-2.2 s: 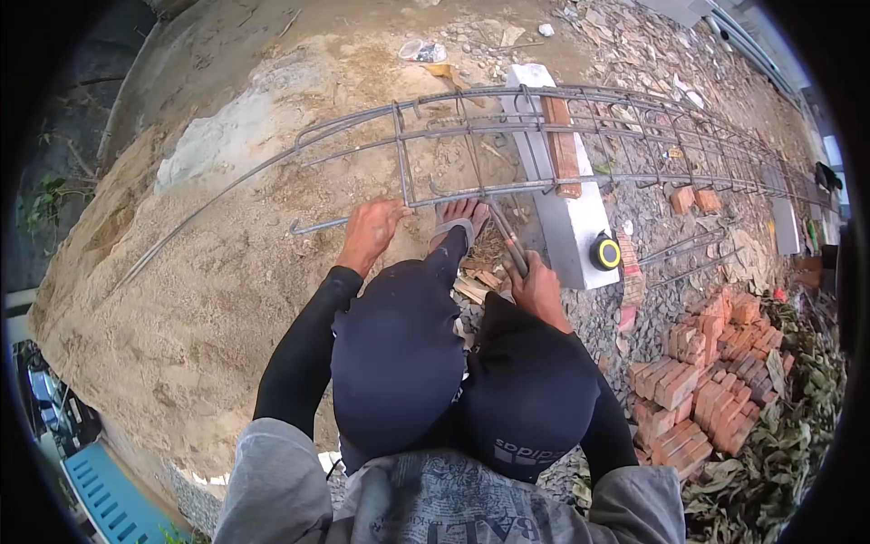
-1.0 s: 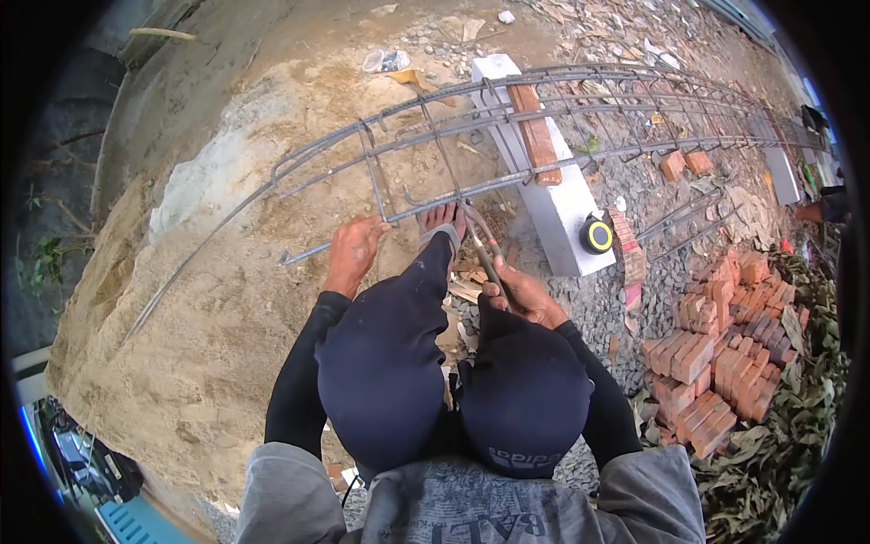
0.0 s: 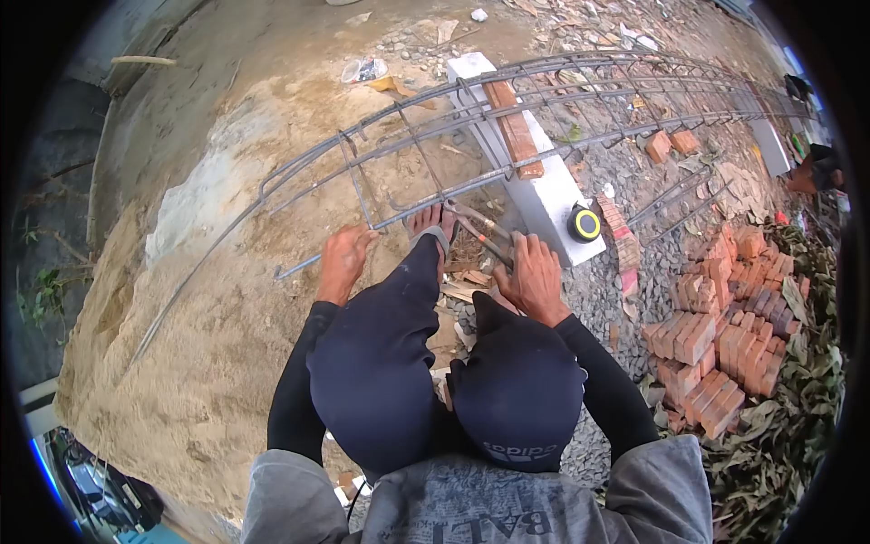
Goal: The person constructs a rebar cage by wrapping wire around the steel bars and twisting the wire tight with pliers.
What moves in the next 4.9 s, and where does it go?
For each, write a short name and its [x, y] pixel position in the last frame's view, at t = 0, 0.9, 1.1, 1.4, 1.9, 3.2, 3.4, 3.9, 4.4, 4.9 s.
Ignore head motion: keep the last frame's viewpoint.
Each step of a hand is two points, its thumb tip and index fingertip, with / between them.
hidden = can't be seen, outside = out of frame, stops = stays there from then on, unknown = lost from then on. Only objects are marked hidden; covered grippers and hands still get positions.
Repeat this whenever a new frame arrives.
metal tying pliers: [483, 234] [474, 247] [474, 242] [480, 239] [556, 302] [568, 345] stops
bundle of tie wire: hidden hidden hidden hidden hidden [674, 361] [711, 351] [712, 369] [707, 355] [704, 375]
single strand of tie wire: hidden hidden hidden hidden hidden hidden hidden [723, 359] [744, 313] [801, 315]
left hand: [373, 234]/[369, 229] [374, 234]/[368, 228] [374, 235]/[369, 230] [374, 234]/[370, 230] [366, 229]/[362, 227] [545, 187]/[523, 150] [742, 360]/[726, 308] [732, 371]/[719, 359] [762, 312]/[744, 315] unknown
right hand: [496, 265]/[515, 240] [482, 265]/[483, 274] [478, 275]/[489, 261] [489, 267]/[497, 255] [555, 312]/[555, 314] [674, 357]/[667, 354] [697, 362]/[690, 359] [690, 386]/[692, 379] [692, 374]/[693, 366] [691, 393]/[691, 381]

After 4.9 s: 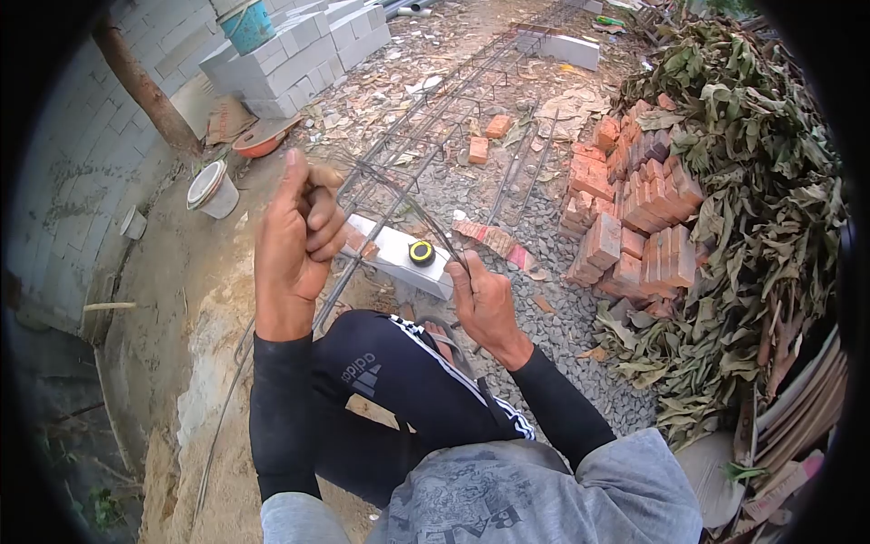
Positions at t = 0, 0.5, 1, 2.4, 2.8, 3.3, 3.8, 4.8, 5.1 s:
bundle of tie wire: [453, 253] [567, 245] [563, 269] [610, 252] [510, 323] hidden hidden hidden hidden
single strand of tie wire: [367, 174] [230, 257] [203, 342] hidden hidden hidden [248, 319] [242, 302] [241, 307]
left hand: [300, 162]/[343, 181] [55, 237]/[59, 218] [66, 230]/[70, 214] unknown
right hand: [451, 270]/[456, 265] [556, 256]/[550, 262] [557, 234]/[550, 231] [610, 226]/[614, 233] [510, 325]/[527, 324] [215, 229]/[208, 261] [330, 144]/[330, 160] [231, 291]/[233, 278] [231, 301]/[227, 286]

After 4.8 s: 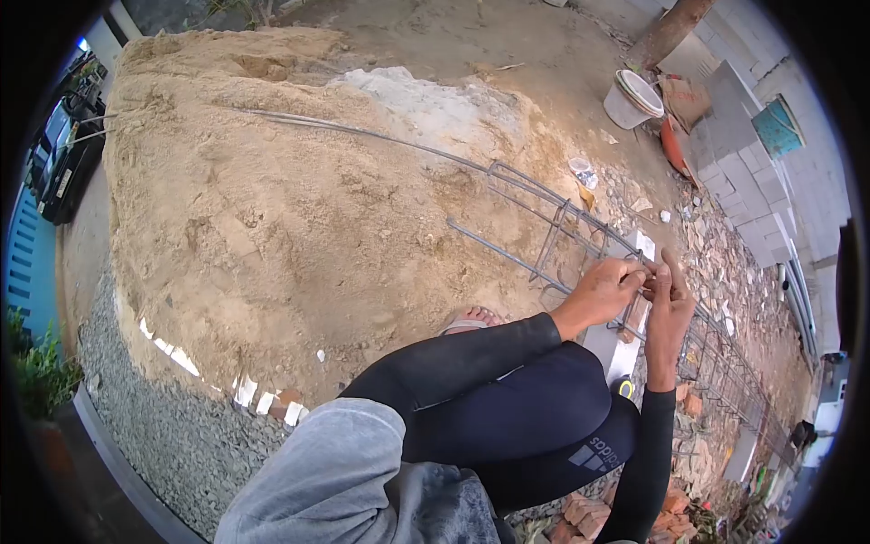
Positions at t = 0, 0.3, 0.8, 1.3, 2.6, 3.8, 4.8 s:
single strand of tie wire: [647, 269] [645, 271] [633, 258] [625, 203] [669, 227] [672, 212] [591, 178]
left hand: [641, 273]/[641, 278] [644, 280]/[647, 292] [632, 262]/[637, 274] [628, 144]/[634, 156] [648, 190]/[653, 212] [706, 57]/[705, 64] outside
right hand: [668, 267]/[666, 249] [662, 270]/[665, 248] [647, 250]/[632, 240] [625, 233]/[596, 238] [673, 267]/[689, 226] [668, 266]/[650, 249] [630, 305]/[619, 318]

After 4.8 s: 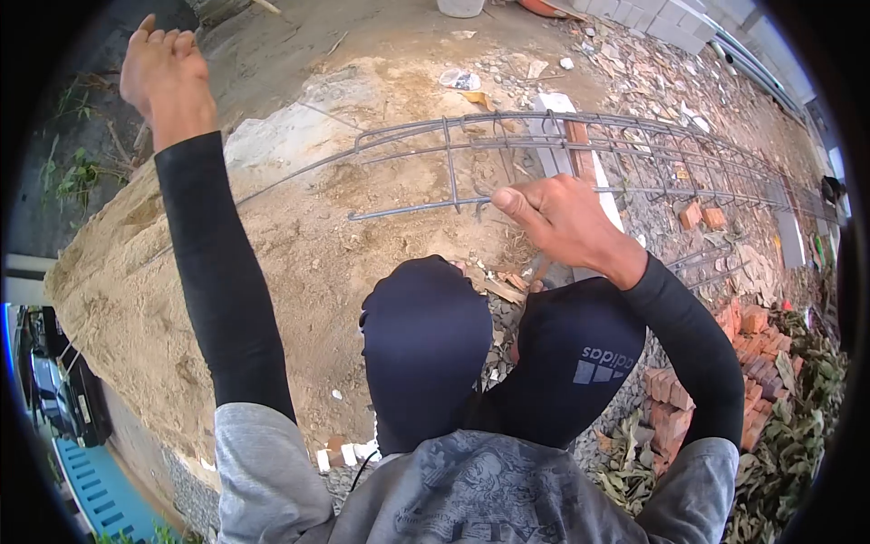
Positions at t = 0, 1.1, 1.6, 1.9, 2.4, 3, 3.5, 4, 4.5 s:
single strand of tie wire: [333, 118] [456, 202] [455, 203] hidden hidden hidden hidden hidden hidden
long steel bar with hooked end: [478, 200] [527, 198] [524, 200] [531, 200] [530, 198] [517, 197] stops
left hand: [148, 29]/[160, 14] [353, 206]/[361, 226] [349, 197]/[361, 215] [352, 198]/[357, 219] [346, 198]/[353, 213] [325, 192]/[360, 206] [356, 190]/[355, 206] [365, 192]/[364, 204] [309, 195]/[343, 193]
right hand: [501, 188]/[521, 203] [451, 205]/[464, 207] [451, 205]/[462, 208] [450, 204]/[462, 208] [451, 204]/[462, 206] stops

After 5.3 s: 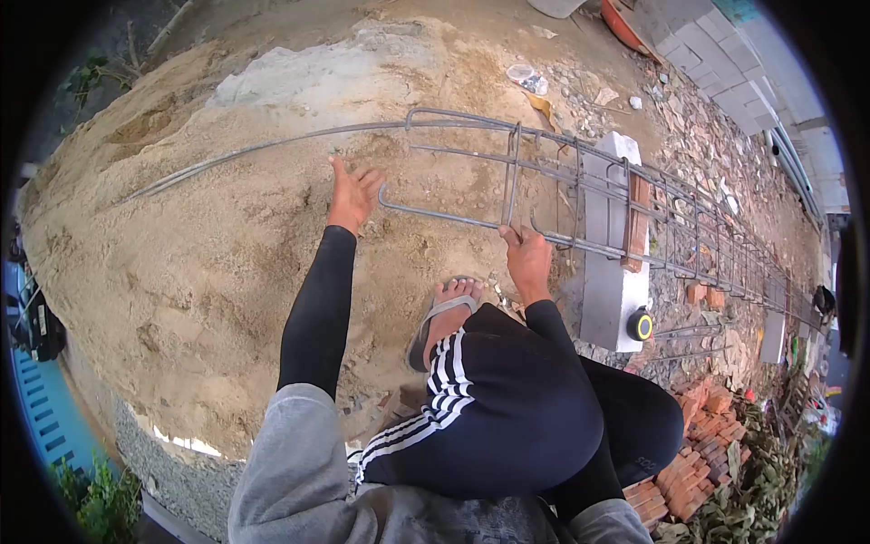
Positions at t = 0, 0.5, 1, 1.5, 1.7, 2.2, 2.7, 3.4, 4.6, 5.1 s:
single strand of tie wire: hidden hidden hidden hidden hidden hidden hidden hidden [566, 227] [495, 229]
long steel bar with hooked end: [571, 242] [565, 240] [567, 242] [569, 243] [572, 243] [568, 241] [555, 223] [563, 236] [543, 234] [575, 241]
left hand: [329, 156]/[368, 165] [344, 154]/[396, 163] [352, 150]/[380, 157] [388, 162]/[399, 172] [390, 160]/[401, 164] [385, 165]/[392, 169] [391, 192]/[399, 188] [462, 218]/[458, 212] [462, 217]/[463, 219] [480, 228]/[474, 233]
right hand: [504, 230]/[512, 230] [502, 230]/[508, 229] [504, 231]/[511, 227] [505, 231]/[510, 236] [508, 231]/[512, 234] [533, 226]/[560, 224] [771, 483]/[768, 472] [570, 398]/[557, 402] [565, 234]/[564, 228] [507, 227]/[514, 227]

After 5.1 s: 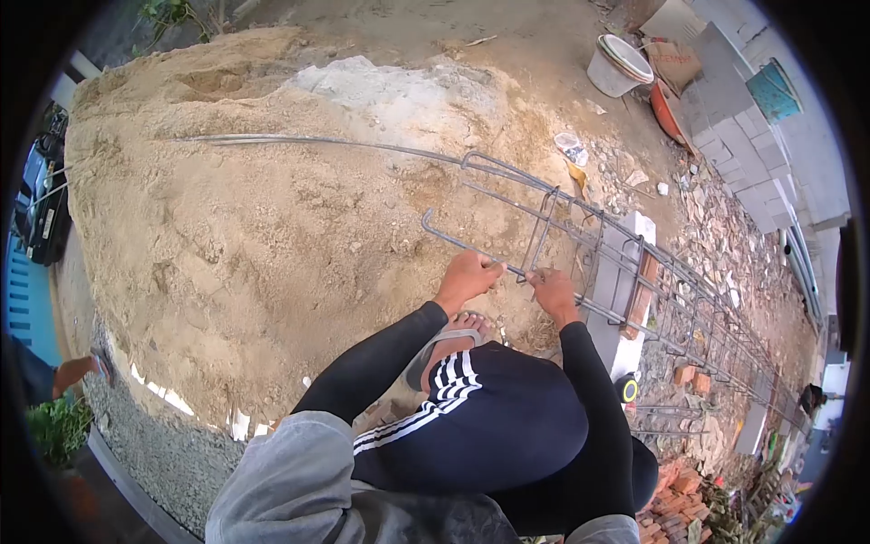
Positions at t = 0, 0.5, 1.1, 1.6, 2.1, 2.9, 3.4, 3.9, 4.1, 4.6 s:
metal tying pliers: hidden hidden hidden [562, 448] [551, 447] [566, 441] [672, 441] [647, 300] [481, 201] [368, 192]
single strand of tie wire: [518, 273] [536, 277] [715, 288] hidden hidden hidden hidden hidden hidden hidden
left hand: [507, 267]/[500, 272] [528, 275]/[516, 277] [530, 279]/[513, 275] [526, 273]/[504, 272] [524, 270]/[502, 270] [523, 273]/[500, 270] [527, 276]/[513, 272] [528, 281]/[513, 277] [528, 283]/[515, 280] [524, 276]/[518, 281]
right hand: [528, 274]/[533, 276] [548, 270]/[544, 275] [739, 261]/[727, 253] [615, 424]/[598, 405] [549, 429]/[545, 433] [557, 432]/[552, 428] [648, 439]/[648, 426] [632, 346]/[641, 301] [543, 258]/[535, 215] [418, 183]/[411, 189]

